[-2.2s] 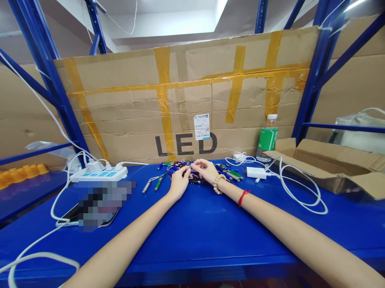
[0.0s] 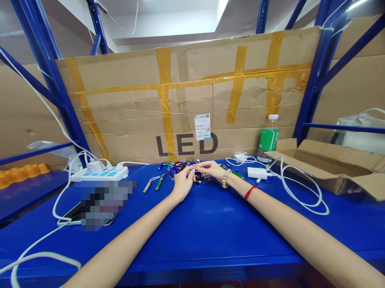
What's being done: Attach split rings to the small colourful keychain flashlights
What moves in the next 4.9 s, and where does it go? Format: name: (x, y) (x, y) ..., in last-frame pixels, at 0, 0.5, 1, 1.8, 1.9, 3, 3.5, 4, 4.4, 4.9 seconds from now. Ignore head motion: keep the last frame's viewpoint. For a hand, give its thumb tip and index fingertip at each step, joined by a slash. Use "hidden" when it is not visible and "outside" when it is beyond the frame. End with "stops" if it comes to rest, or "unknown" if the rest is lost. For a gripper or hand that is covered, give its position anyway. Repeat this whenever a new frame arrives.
small keychain flashlight: (191, 171) (193, 174) (194, 175) (191, 171) (191, 170) (182, 168) (184, 168) (188, 169) (194, 173) (191, 174)
left hand: (195, 169)/(198, 169) (197, 172)/(200, 177) (199, 174)/(200, 177) (196, 171)/(196, 170) (195, 170)/(195, 169) (185, 163)/(186, 163) (189, 164)/(191, 165) (193, 166)/(195, 167) (199, 173)/(199, 171) (197, 175)/(198, 174)
right hand: (195, 169)/(192, 167) (198, 172)/(197, 172) (198, 173)/(201, 174) (195, 166)/(197, 170) (195, 164)/(195, 169) (198, 174)/(197, 173) (200, 175)/(202, 175) (205, 178)/(207, 177) (203, 168)/(207, 169) (205, 165)/(207, 166)

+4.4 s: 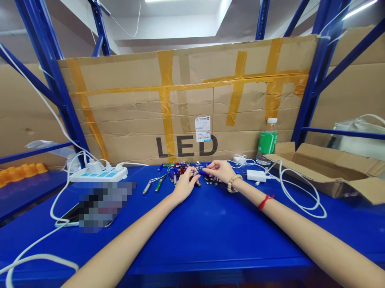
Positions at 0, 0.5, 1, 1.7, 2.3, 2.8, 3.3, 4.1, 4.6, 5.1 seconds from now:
small keychain flashlight: (194, 174) (191, 176) (195, 175) (191, 173) (161, 173) hidden hidden hidden hidden hidden
small keychain flashlight: hidden hidden hidden hidden hidden (181, 168) (196, 174) (198, 181) (197, 177) (201, 181)
metal split ring: (202, 170) (206, 166) (203, 169) (201, 169) (200, 169) (200, 170) (200, 170) (202, 179) (201, 176) (204, 180)
left hand: (199, 175)/(199, 173) (197, 177)/(198, 176) (199, 178)/(201, 178) (194, 173)/(193, 176) (162, 176)/(162, 171) (185, 166)/(182, 166) (199, 175)/(202, 176) (200, 182)/(204, 181) (199, 178)/(204, 177) (202, 184)/(202, 185)
right hand: (202, 170)/(206, 171) (205, 167)/(206, 168) (202, 170)/(202, 169) (202, 171)/(200, 168) (202, 172)/(200, 169) (202, 171)/(201, 169) (202, 171)/(199, 170) (201, 180)/(202, 183) (201, 179)/(201, 177) (204, 184)/(206, 184)

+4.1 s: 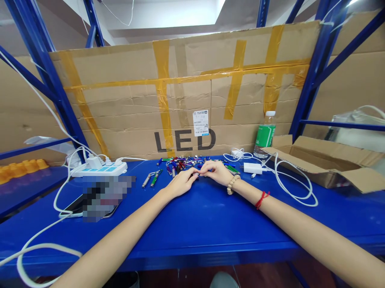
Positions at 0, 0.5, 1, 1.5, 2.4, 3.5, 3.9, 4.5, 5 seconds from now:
metal split ring: (200, 172) (198, 169) (201, 173) (201, 172) (198, 166) (199, 167) (198, 167) (200, 168) (198, 164)
left hand: (197, 175)/(202, 174) (196, 171)/(201, 170) (200, 176)/(200, 178) (199, 176)/(200, 176) (197, 170)/(201, 165) (198, 171)/(201, 171) (198, 171)/(201, 172) (198, 172)/(202, 171) (196, 170)/(199, 163)
right hand: (199, 173)/(199, 176) (198, 172)/(198, 170) (202, 176)/(203, 177) (200, 174)/(204, 175) (197, 167)/(201, 170) (200, 170)/(199, 170) (200, 171)/(197, 168) (201, 171)/(198, 170) (199, 167)/(196, 163)

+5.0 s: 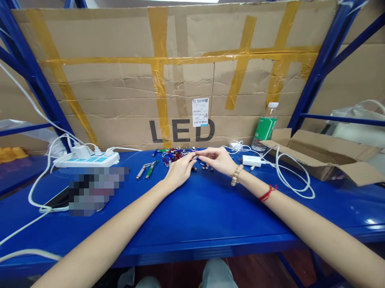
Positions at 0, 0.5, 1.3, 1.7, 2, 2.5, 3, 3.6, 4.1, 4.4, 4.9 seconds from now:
small keychain flashlight: (194, 158) (193, 157) (195, 159) (198, 162) (198, 163) (196, 162) (193, 160) (187, 158) (182, 156) stops
metal split ring: (197, 154) (197, 153) (200, 156) (202, 160) (202, 162) (199, 160) (198, 158) hidden hidden hidden hidden
left hand: (195, 161)/(198, 154) (195, 160)/(199, 152) (197, 161)/(201, 157) (199, 165)/(204, 164) (198, 166)/(201, 166) (197, 165)/(200, 164) (196, 161)/(197, 159) unknown
right hand: (199, 158)/(195, 154) (199, 157)/(195, 152) (202, 159)/(198, 157) (203, 164)/(202, 165) (203, 165)/(203, 166) (199, 160)/(200, 165) (199, 157)/(201, 160) (208, 157)/(210, 160) (208, 162)/(210, 162) (208, 162)/(208, 163) (207, 163)/(203, 163)

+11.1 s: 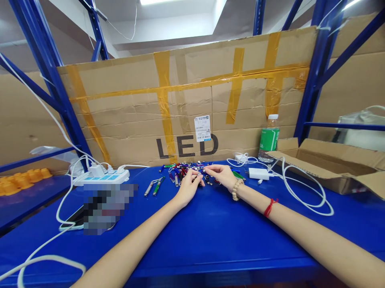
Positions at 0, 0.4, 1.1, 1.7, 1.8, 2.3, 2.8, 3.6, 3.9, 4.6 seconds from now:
small keychain flashlight: (196, 177) (197, 177) (201, 181) (203, 185) (204, 185) (200, 181) (199, 178) (198, 176) (199, 177) (203, 179)
metal split ring: (204, 169) (203, 173) (205, 178) (208, 183) (208, 183) (204, 180) (203, 175) (201, 173) (203, 175) (206, 177)
left hand: (203, 174)/(201, 177) (204, 177)/(204, 176) (205, 180)/(207, 181) (207, 185)/(205, 187) (207, 185)/(205, 186) (203, 182)/(203, 183) (203, 180)/(204, 177) (200, 176)/(203, 175) (202, 177)/(205, 178) (205, 181)/(209, 180)
right hand: (204, 170)/(203, 170) (204, 173)/(202, 172) (206, 180)/(205, 179) (208, 186)/(210, 185) (207, 186)/(210, 185) (203, 180)/(207, 184) (202, 176)/(206, 182) (201, 175)/(201, 173) (203, 177)/(201, 175) (206, 180)/(208, 181)

